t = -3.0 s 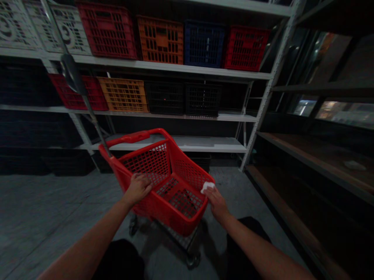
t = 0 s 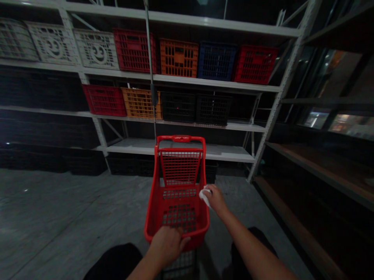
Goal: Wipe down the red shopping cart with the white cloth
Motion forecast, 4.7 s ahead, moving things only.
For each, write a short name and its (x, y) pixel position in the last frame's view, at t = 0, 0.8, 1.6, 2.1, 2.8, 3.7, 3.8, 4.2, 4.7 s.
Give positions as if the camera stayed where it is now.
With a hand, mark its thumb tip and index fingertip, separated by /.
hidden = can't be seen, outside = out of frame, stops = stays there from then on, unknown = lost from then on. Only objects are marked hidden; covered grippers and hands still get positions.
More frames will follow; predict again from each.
red shopping cart: (178, 194) (179, 194) (182, 200) (187, 194) (184, 191) (173, 191) (172, 190) (172, 189) (174, 184)
white cloth: (204, 196) (203, 193) (212, 162) (203, 205) (209, 179) (210, 162) (218, 158) (219, 163) (232, 162)
left hand: (189, 234)/(179, 238) (186, 233)/(177, 235) (174, 254)/(165, 251) (176, 236)/(165, 237) (169, 225)/(159, 230) (154, 212)/(154, 216) (148, 212)/(147, 217) (170, 187)/(165, 192) (195, 177)/(190, 182)
right hand: (205, 191)/(204, 192) (203, 190)/(202, 190) (212, 161)/(211, 162) (203, 208)/(199, 208) (209, 178)/(207, 180) (214, 163)/(213, 160) (223, 159)/(220, 155) (222, 167)/(218, 162) (233, 163)/(233, 164)

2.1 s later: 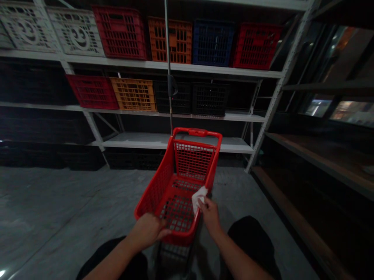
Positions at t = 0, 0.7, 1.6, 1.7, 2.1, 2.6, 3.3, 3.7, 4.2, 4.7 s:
red shopping cart: (182, 188) (179, 185) (168, 185) (167, 185) (166, 183) (168, 178) (167, 182) (168, 184) (167, 185) (165, 184)
white cloth: (199, 198) (205, 172) (206, 155) (214, 151) (215, 155) (228, 154) (223, 151) (220, 165) (215, 168) (205, 170)
left hand: (171, 230)/(161, 230) (163, 220)/(155, 224) (148, 207)/(149, 211) (142, 207)/(142, 211) (164, 182)/(159, 186) (190, 171)/(186, 175) (186, 178)/(182, 183) (180, 182)/(175, 189) (183, 181)/(178, 185) (181, 181)/(177, 186)
right hand: (198, 201)/(194, 201) (205, 171)/(203, 173) (210, 155)/(208, 153) (219, 151)/(216, 148) (218, 159)/(214, 155) (229, 156)/(230, 156) (229, 152)/(225, 149) (227, 165)/(219, 166) (219, 169)/(216, 171) (211, 171)/(206, 174)

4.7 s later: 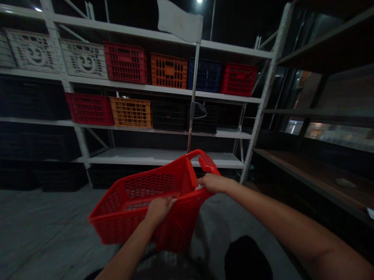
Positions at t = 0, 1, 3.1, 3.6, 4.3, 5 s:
red shopping cart: (159, 202) (167, 194) (168, 190) (172, 190) (173, 189) (168, 183)
white cloth: (199, 187) (205, 163) (200, 169) (193, 183) (193, 174) (188, 173)
left hand: (176, 198)/(171, 205) (216, 201)/(207, 191) (186, 198)/(179, 198) (181, 192)/(178, 192) (165, 192)/(165, 192) (162, 181)/(152, 191)
right hand: (205, 187)/(200, 190) (207, 163)/(202, 162) (205, 169)/(200, 168) (186, 201)/(188, 186) (200, 179)/(196, 170) (188, 171)/(190, 176)

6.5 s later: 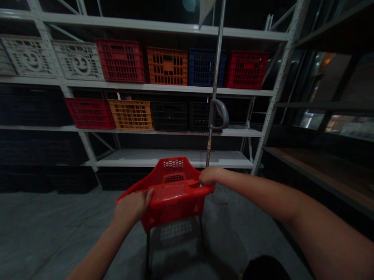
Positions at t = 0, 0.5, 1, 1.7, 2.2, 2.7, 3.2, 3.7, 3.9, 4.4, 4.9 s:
red shopping cart: (171, 194) (177, 191) (176, 192) (173, 192) (172, 196) (173, 199) (172, 202) (181, 201) (188, 197) (193, 202) (196, 204)
white cloth: (201, 184) (211, 183) (214, 172) (221, 170) (205, 180) (185, 192) (182, 192) (176, 168) (177, 199) (181, 200) (170, 189)
left hand: (153, 190)/(147, 199) (163, 189)/(155, 197) (163, 189)/(156, 196) (140, 190)/(139, 193) (149, 201)/(150, 194) (179, 220)/(174, 226) (171, 219)/(168, 222) (164, 214)/(162, 216) (161, 203)/(161, 207) (176, 199)/(168, 200) (166, 204)/(154, 211)
right hand: (204, 186)/(206, 187) (212, 196)/(205, 188) (214, 169)/(210, 171) (220, 172)/(219, 165) unknown

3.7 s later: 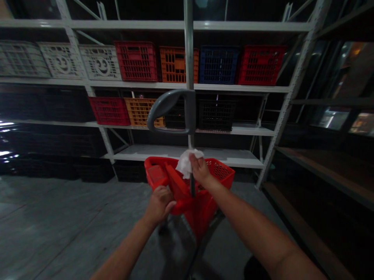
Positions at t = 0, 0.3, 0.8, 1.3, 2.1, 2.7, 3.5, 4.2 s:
red shopping cart: (192, 193) (198, 190) (203, 194) (205, 199) (202, 202) (206, 201) (205, 197) (199, 194)
white cloth: (188, 162) (187, 191) (191, 192) (180, 181) (180, 177) (182, 182) (185, 190) (205, 194)
left hand: (176, 202)/(174, 204) (173, 193)/(172, 197) (186, 190)/(180, 191) (177, 194)/(167, 200) (172, 198)/(162, 203) (175, 194)/(164, 199) (175, 185)/(165, 190) (168, 179)/(159, 182)
right hand: (189, 160)/(184, 164) (189, 191)/(185, 188) (193, 193)/(186, 189) (179, 186)/(174, 184) (185, 182)/(176, 178) unknown

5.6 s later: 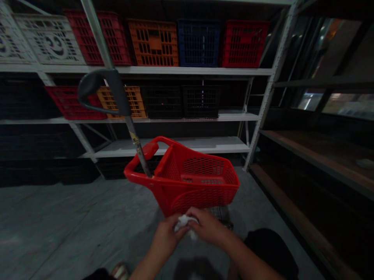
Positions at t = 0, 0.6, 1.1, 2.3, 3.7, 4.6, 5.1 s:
white cloth: (186, 224) (193, 228) (195, 230) (206, 175) (179, 182) (188, 181) (228, 189)
left hand: (189, 229)/(188, 217) (188, 229)/(187, 232) (191, 228)/(188, 233) (145, 187)/(144, 186) (143, 170)/(143, 174) (143, 167)/(143, 172) (137, 165)/(129, 158)
right hand: (191, 222)/(186, 218) (188, 168)/(190, 170) (186, 164)/(188, 165) (204, 178)/(202, 169) (178, 190)/(172, 177) (191, 188)/(187, 177) (230, 198)/(223, 184)

